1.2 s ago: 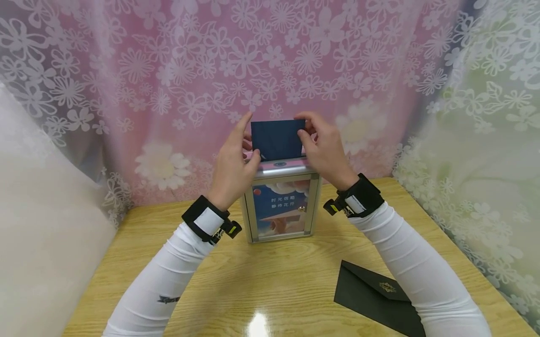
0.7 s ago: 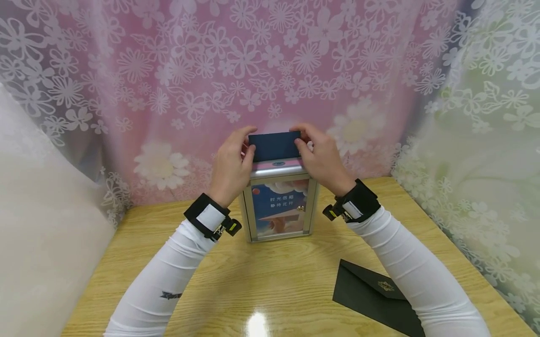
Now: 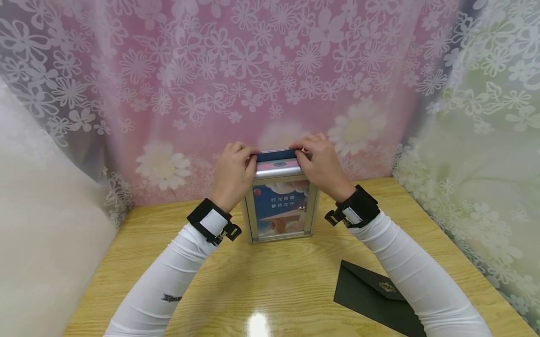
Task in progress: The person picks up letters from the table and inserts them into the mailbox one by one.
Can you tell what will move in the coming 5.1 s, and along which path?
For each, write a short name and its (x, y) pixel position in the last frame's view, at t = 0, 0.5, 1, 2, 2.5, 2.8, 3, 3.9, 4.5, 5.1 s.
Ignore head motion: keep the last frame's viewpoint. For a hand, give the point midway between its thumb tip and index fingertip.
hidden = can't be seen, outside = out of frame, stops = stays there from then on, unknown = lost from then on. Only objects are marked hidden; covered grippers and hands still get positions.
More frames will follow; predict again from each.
black envelope with gold emblem: (380, 299) (380, 299) (380, 299) (388, 304) (377, 302) (375, 302) (373, 303) (352, 279) (349, 262) (337, 246)
left hand: (262, 155) (264, 157) (304, 195) (359, 291) (351, 290) (348, 288) (348, 287) (331, 268) (331, 249) (317, 237)
right hand: (296, 150) (303, 152) (329, 163) (360, 207) (357, 209) (356, 211) (359, 211) (358, 245) (357, 245) (349, 231)

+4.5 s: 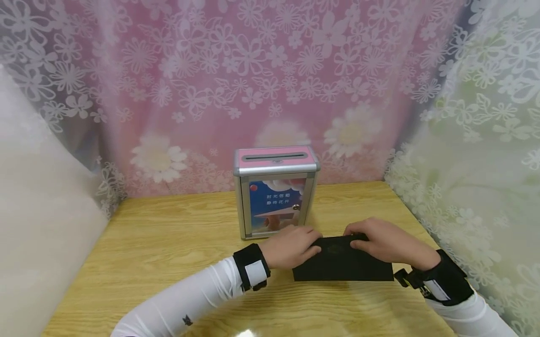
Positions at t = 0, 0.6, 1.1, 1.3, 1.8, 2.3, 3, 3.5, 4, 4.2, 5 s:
black envelope with gold emblem: (342, 259) (331, 243) (327, 219) (326, 215) (320, 199) (317, 187) (302, 123) (295, 107) (286, 111) (283, 111) (276, 127)
left hand: (324, 246) (312, 234) unknown
right hand: (349, 243) (344, 230) (360, 201) (359, 196) (345, 201) (333, 191) (325, 138) (316, 121) (306, 125) (305, 124) (299, 141)

